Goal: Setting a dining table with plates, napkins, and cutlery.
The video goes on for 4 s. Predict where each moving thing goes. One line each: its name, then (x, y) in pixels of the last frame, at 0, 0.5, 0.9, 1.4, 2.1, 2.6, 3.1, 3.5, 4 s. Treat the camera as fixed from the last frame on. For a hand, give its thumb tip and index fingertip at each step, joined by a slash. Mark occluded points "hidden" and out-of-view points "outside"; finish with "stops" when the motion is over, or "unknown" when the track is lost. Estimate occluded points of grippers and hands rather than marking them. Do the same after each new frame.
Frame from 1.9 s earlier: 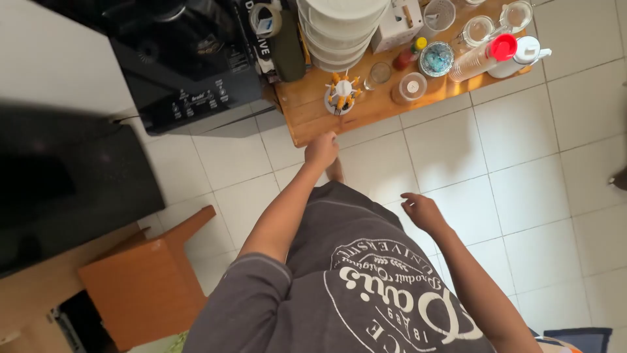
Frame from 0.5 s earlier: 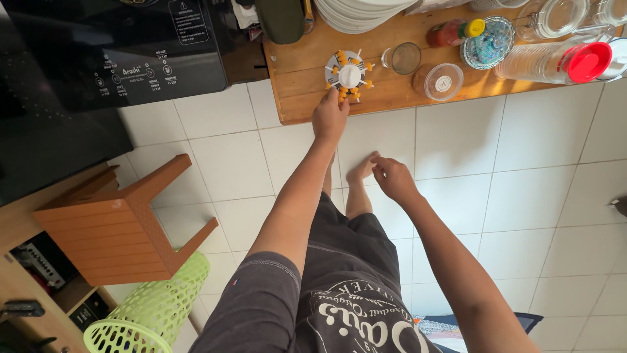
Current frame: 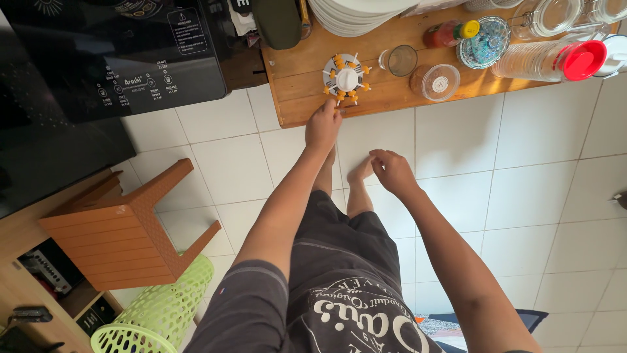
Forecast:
fork with orange handle: (338, 102) (339, 165) (328, 169) (323, 156) (382, 192) (412, 203) (416, 212) (403, 213) (376, 230)
tablespoon with orange handle: hidden hidden (349, 95) (351, 108) (420, 179) (453, 211) (435, 215) (417, 219) (377, 223)
left hand: (337, 112)/(332, 107) (320, 165)/(317, 162) (312, 173)/(310, 172) (310, 164)/(308, 161) (362, 221)/(366, 208) (418, 247)/(421, 229) (418, 258)/(423, 238) (408, 256)/(412, 237) (402, 264)/(404, 239)
right hand: (374, 162)/(371, 153) (350, 115)/(359, 97) (343, 100)/(353, 97) (354, 113)/(360, 110) (413, 220)/(415, 201) (438, 256)/(435, 231) (428, 263)/(425, 237) (418, 266)/(413, 242) (406, 256)/(396, 238)

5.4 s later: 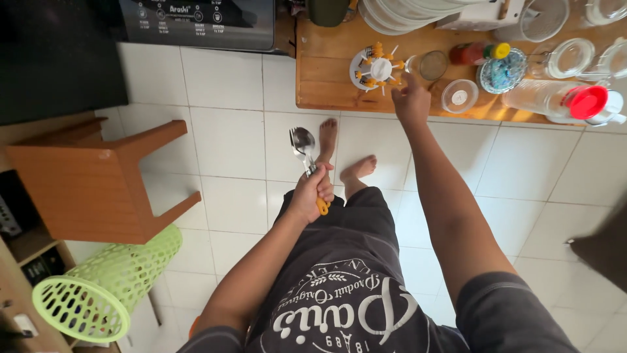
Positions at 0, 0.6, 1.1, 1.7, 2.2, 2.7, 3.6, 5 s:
fork with orange handle: (308, 169) (309, 166) (328, 171) (359, 204) (310, 203) (297, 179) (299, 174) (309, 168)
tablespoon with orange handle: (312, 166) (313, 163) (334, 167) (364, 201) (315, 199) (302, 176) (304, 172) (313, 162)
teaspoon with orange handle: (402, 68) (398, 81) (427, 131) (432, 168) (402, 86) (393, 78) hidden hidden
left hand: (322, 165)/(328, 170) (325, 163)/(330, 166) (348, 166)/(355, 161) (380, 200)/(386, 196) (328, 196)/(335, 193) (314, 173)/(322, 170) (316, 169)/(323, 166) (327, 161)/(333, 156)
right hand: (394, 88)/(403, 74) (402, 85)/(403, 79) (439, 155)/(445, 148) (439, 175)/(445, 170) (401, 91)/(406, 84) (394, 82)/(398, 76) (374, 94)/(384, 83) (374, 160)/(378, 153)

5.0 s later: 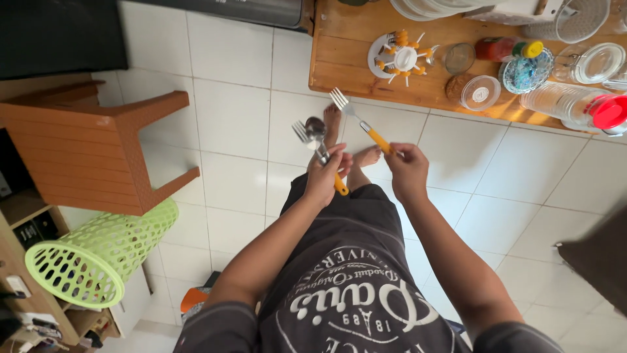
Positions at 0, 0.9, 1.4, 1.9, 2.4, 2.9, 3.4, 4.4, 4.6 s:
fork with orange handle: (320, 158) (321, 164) (312, 155) (312, 151) (325, 159) (380, 191) (435, 231) (486, 273) (504, 271)
tablespoon with orange handle: (324, 152) (325, 158) (317, 148) (317, 145) (330, 154) (386, 186) (444, 229) (496, 266) (514, 269)
fork with orange handle: (364, 126) (341, 155) (334, 146) (333, 145) (344, 151) (405, 186) (463, 234) (507, 274) (530, 272)
tablespoon with orange handle and gold collar: hidden hidden (389, 79) (384, 86) (385, 114) (434, 180) (483, 222) (535, 270) (547, 273)
left hand: (339, 152)/(345, 147) (340, 160)/(345, 148) (332, 150)/(338, 139) (332, 148)/(338, 137) (344, 157)/(348, 144) (403, 191)/(407, 178) (461, 236)/(468, 223) (510, 276)/(518, 268) (528, 282)/(540, 266)
right hand: (388, 154)/(392, 148) (393, 93)/(402, 85) (384, 83)/(390, 77) (389, 87)/(388, 84) (397, 118)/(398, 113) (442, 228)/(446, 228) (471, 268)/(475, 269) (490, 306)/(495, 308) (500, 308)/(505, 309)

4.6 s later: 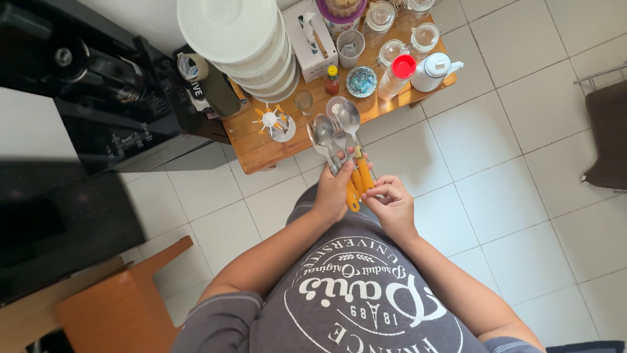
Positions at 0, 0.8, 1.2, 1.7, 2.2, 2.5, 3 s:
fork with orange handle: (333, 167) (441, 87) (525, 85) (603, 44) outside outside outside
tablespoon with orange handle: (337, 161) (448, 84) (535, 81) (612, 39) outside outside outside
fork with orange handle: (348, 157) (456, 85) (542, 84) (621, 39) outside outside outside
tablespoon with orange handle and gold collar: (358, 150) (465, 85) (550, 85) outside outside outside outside
left hand: (349, 162)/(353, 150) (460, 88)/(465, 84) (549, 86)/(549, 78) outside/(625, 34) outside outside outside
right hand: (365, 197)/(367, 195) (454, 129)/(458, 126) (547, 125)/(550, 119) outside outside outside outside

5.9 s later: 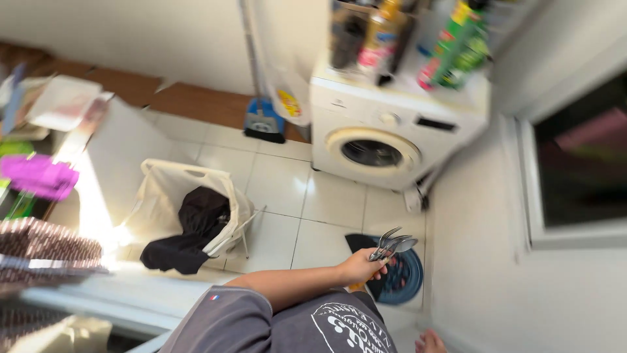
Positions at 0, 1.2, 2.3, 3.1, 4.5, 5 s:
fork with orange handle: (374, 256) (260, 283) (220, 312) (148, 62) outside outside
tablespoon with orange handle: (379, 255) (258, 278) (216, 309) (144, 59) outside outside
fork with orange handle: (383, 257) (270, 182) (202, 120) (168, 44) outside outside
tablespoon with orange handle and gold collar: (388, 256) (270, 177) (203, 116) (168, 40) outside outside
left hand: (384, 262)/(392, 257) (258, 278)/(243, 277) (230, 297)/(220, 304) (146, 54)/(150, 54) outside outside
right hand: (428, 326)/(429, 324) (264, 174)/(266, 182) (195, 112)/(198, 119) (161, 37)/(163, 42) outside outside

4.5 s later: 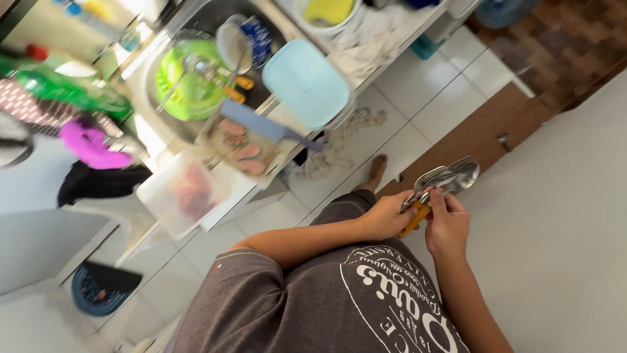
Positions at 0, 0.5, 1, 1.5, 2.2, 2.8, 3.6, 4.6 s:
fork with orange handle: (409, 201) (554, 91) outside outside outside outside outside outside
tablespoon with orange handle: (415, 197) (563, 86) outside outside outside outside outside outside
fork with orange handle: (426, 195) (567, 93) outside outside outside outside outside outside
tablespoon with orange handle and gold collar: (436, 198) (579, 94) outside outside outside outside outside outside
left hand: (417, 211)/(424, 202) (570, 102)/(566, 94) outside outside outside outside outside outside
right hand: (439, 192)/(429, 192) (584, 93)/(568, 97) outside outside outside outside outside outside

